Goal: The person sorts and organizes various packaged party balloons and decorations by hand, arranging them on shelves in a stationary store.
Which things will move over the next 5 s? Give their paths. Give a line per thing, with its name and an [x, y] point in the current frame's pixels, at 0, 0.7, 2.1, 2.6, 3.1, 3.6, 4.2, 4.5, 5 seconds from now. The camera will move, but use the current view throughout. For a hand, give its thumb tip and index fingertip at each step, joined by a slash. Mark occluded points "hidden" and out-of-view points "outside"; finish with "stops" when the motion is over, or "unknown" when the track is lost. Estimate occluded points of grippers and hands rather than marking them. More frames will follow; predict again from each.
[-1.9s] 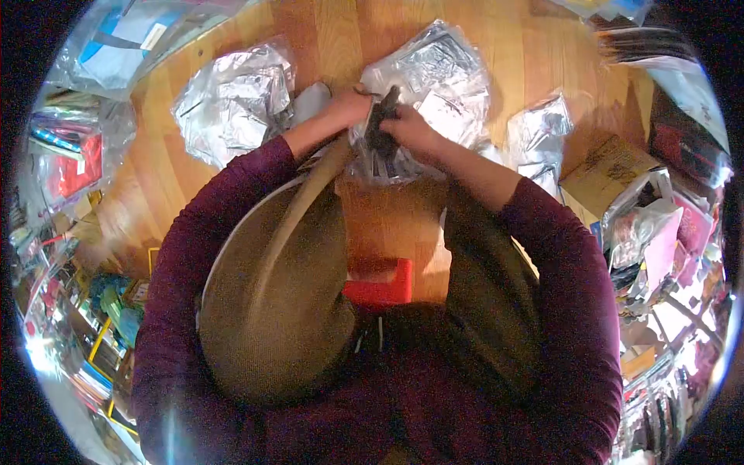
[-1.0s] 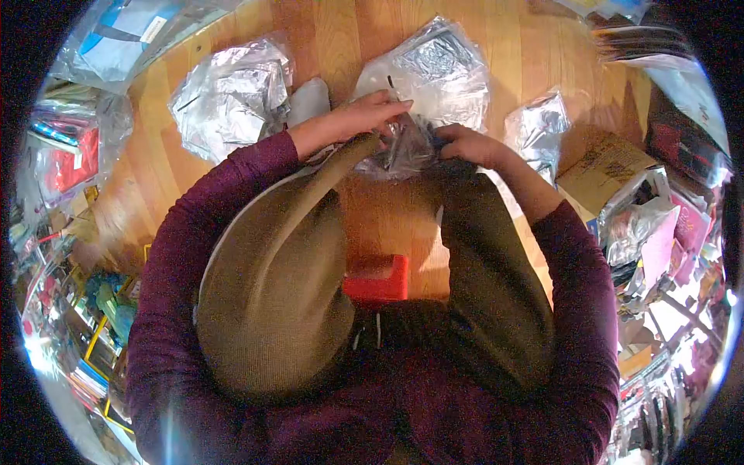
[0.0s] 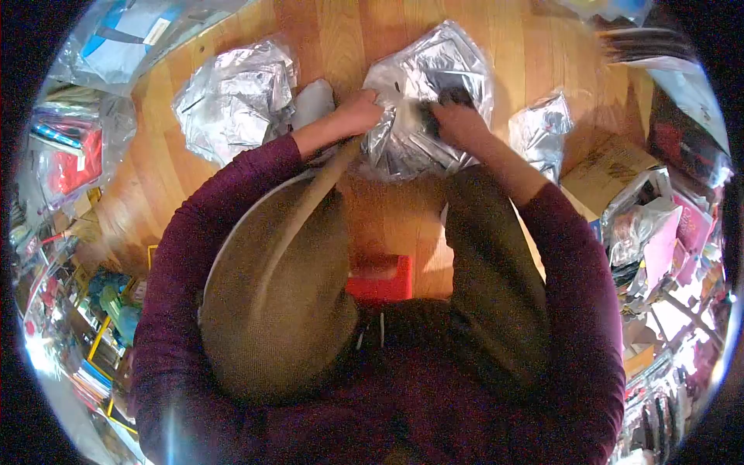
dark gray cloth: [442, 110] [431, 128] [409, 163] [432, 77] [416, 88] [419, 171] [430, 123] [466, 106] [432, 144]
left hand: [383, 109]/[375, 103] [381, 110]/[373, 105] [398, 120]/[382, 114] [391, 116]/[381, 109] [389, 112]/[380, 105] [381, 115]/[379, 114] [381, 110]/[375, 109] [392, 120]/[383, 113] [401, 114]/[381, 113]
right hand: [441, 124]/[433, 106] [449, 138]/[441, 118] [418, 156]/[398, 146] [442, 81]/[439, 69] [420, 97]/[420, 78] [434, 176]/[424, 160] [443, 137]/[434, 122] [476, 124]/[474, 103] [432, 143]/[417, 130]

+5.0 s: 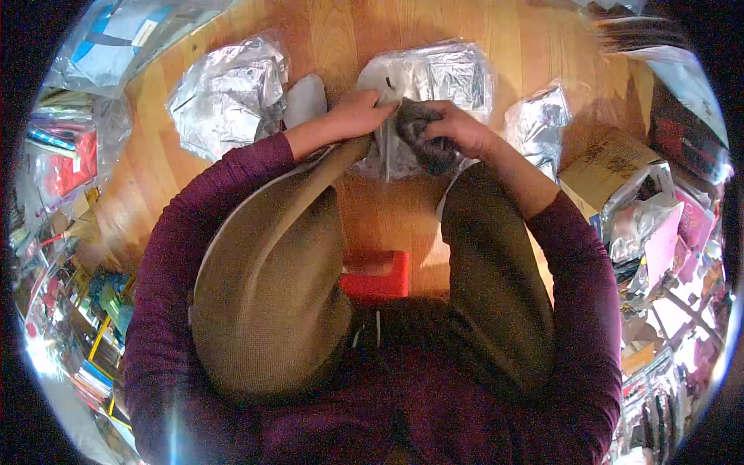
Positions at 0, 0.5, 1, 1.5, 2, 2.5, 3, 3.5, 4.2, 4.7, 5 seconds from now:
dark gray cloth: [424, 137] [443, 96] [426, 131] [409, 96] [382, 123] [426, 110] [495, 90] [470, 84] [473, 88] [476, 87] [480, 97]
left hand: [393, 107]/[373, 107] [384, 107]/[367, 94] [381, 100]/[365, 93] [381, 109]/[370, 105] [375, 108]/[367, 103] [382, 105]/[369, 100] stops
right hand: [424, 136]/[409, 123] [436, 102]/[433, 88] [437, 141]/[428, 130] [419, 102]/[406, 84] [400, 127]/[390, 105] [434, 114]/[422, 90] [496, 90]/[497, 70] [487, 83]/[481, 68] [485, 94]/[485, 71] [481, 96]/[492, 70] [484, 97]/[487, 79]

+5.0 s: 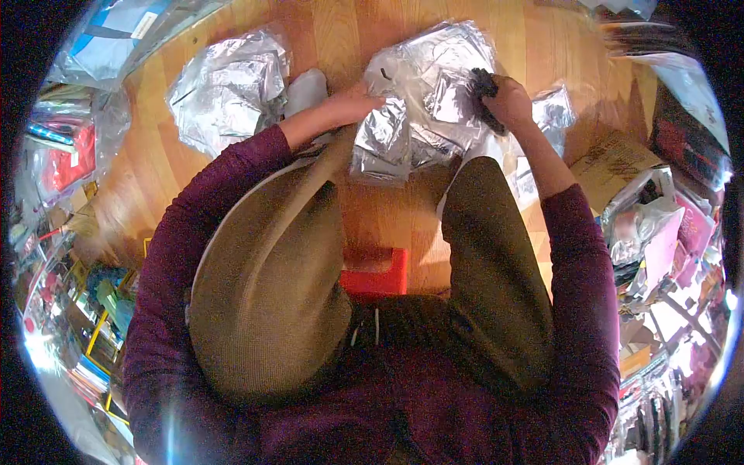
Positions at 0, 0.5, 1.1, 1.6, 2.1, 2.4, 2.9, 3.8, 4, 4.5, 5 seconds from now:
dark gray cloth: [484, 95] [500, 120] [494, 139] [453, 143] [432, 123] [410, 132] [420, 148] [426, 78] [476, 72] [389, 132] [490, 115]
bundle of silver foil balloon packets: [420, 112] [418, 116] [413, 119] [402, 120] [395, 118] [397, 116] [397, 118] [411, 114] stops
left hand: [384, 101]/[373, 91] [385, 104]/[367, 94] [382, 101]/[367, 94] [379, 100]/[376, 92] [394, 102]/[381, 97] [394, 108]/[385, 107] [402, 104]/[391, 107] [380, 112]/[373, 98] [379, 102]/[373, 94] [379, 109]/[375, 103] [410, 100]/[419, 106]
right hand: [488, 95]/[491, 77] [494, 115]/[489, 101] [476, 132]/[477, 123] [439, 136]/[436, 133] [410, 127]/[420, 104] [390, 129]/[409, 107] [410, 132]/[410, 123] [443, 98]/[437, 86] [484, 89]/[482, 79] [399, 134]/[395, 109] [500, 108]/[483, 92]

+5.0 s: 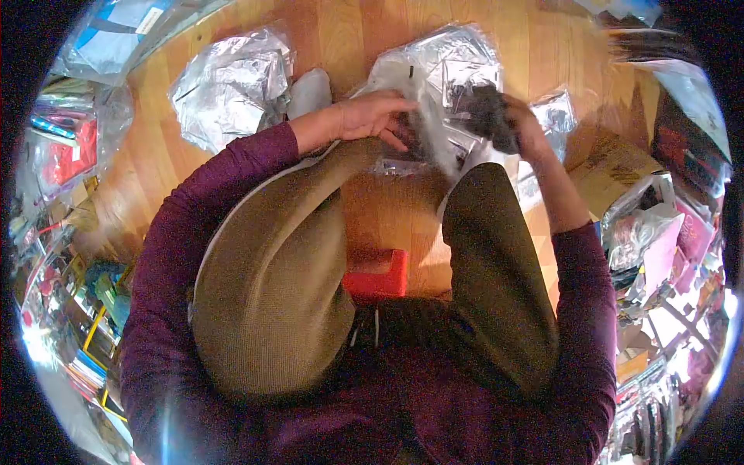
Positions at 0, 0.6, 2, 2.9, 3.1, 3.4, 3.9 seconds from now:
dark gray cloth: [493, 119] [474, 83] [483, 102] [454, 76] [457, 90] [434, 121] [432, 121]
bundle of silver foil balloon packets: [418, 114] [421, 105] [411, 112] [419, 105] [416, 103] [403, 114] [404, 115]
left hand: [414, 103]/[422, 108] [421, 125]/[431, 129] [402, 92]/[405, 70] [407, 95]/[407, 79] [401, 93]/[402, 80] [404, 98]/[404, 91] [407, 90]/[409, 77]
right hand: [503, 112]/[486, 95] [463, 68]/[462, 37] [456, 95]/[454, 70] [440, 64]/[435, 41] [440, 69]/[434, 47] [427, 105]/[417, 87] [424, 97]/[417, 82]

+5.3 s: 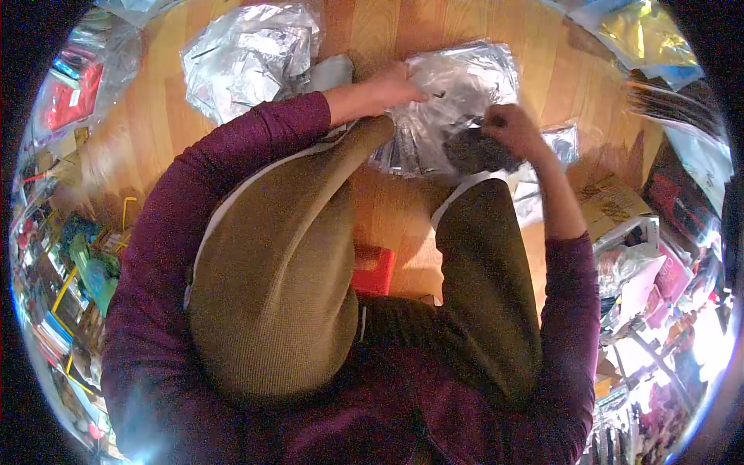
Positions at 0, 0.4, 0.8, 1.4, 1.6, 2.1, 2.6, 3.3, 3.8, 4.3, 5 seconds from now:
dark gray cloth: [479, 149] [500, 101] [471, 114] [474, 115] [472, 116] [472, 124] [477, 128] [478, 127] [481, 128] [488, 123] [487, 132]
left hand: [422, 95]/[421, 83] [432, 102]/[434, 83] [435, 95]/[432, 82] [442, 109]/[445, 93] [441, 109]/[446, 87] [432, 109]/[439, 94] [432, 107]/[435, 93] [438, 99]/[435, 87] [446, 98]/[457, 91] [442, 98]/[452, 82] [421, 87]/[422, 79]
right hand: [486, 127]/[490, 124] [498, 82]/[502, 63] [466, 98]/[469, 68] [457, 94]/[459, 72] [455, 97]/[456, 81] [454, 106]/[455, 95] [453, 107]/[452, 99] [453, 102]/[450, 86] [454, 103]/[448, 91] [460, 93]/[460, 76] [465, 99]/[468, 83]

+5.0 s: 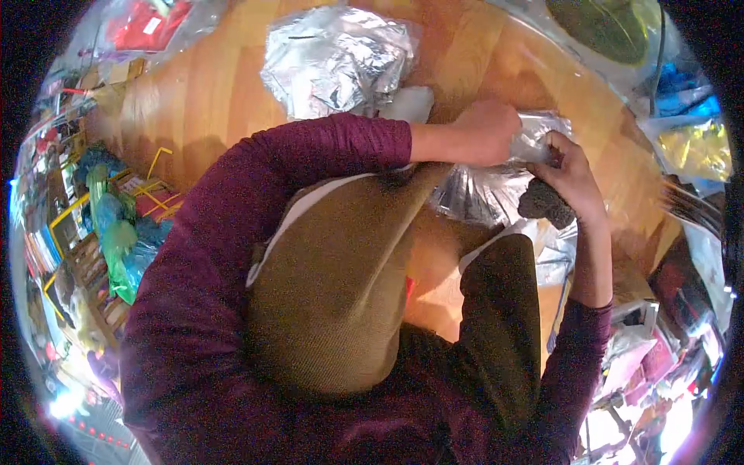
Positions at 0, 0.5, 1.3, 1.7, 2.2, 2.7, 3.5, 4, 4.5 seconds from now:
dark gray cloth: [544, 202] [582, 239] outside outside [504, 443] [498, 434] [492, 431] [498, 430] [503, 427]
bundle of silver foil balloon packets: [506, 174] [503, 174] [283, 117] [300, 121] [324, 68] [322, 62] [319, 66] [326, 53] [329, 52]
left hand: [499, 145]/[501, 138] [503, 147]/[508, 140] [277, 144]/[279, 137] [280, 114]/[272, 102] [294, 45]/[288, 41] [295, 35]/[291, 26] [289, 50]/[291, 46] [300, 42]/[300, 39] [303, 41]/[304, 36]
right hand: [534, 169]/[540, 155] [589, 201]/[602, 182] outside outside [554, 456]/[584, 427] [539, 441]/[575, 410] [535, 432]/[567, 403] [539, 429]/[570, 402] [544, 423]/[575, 402]

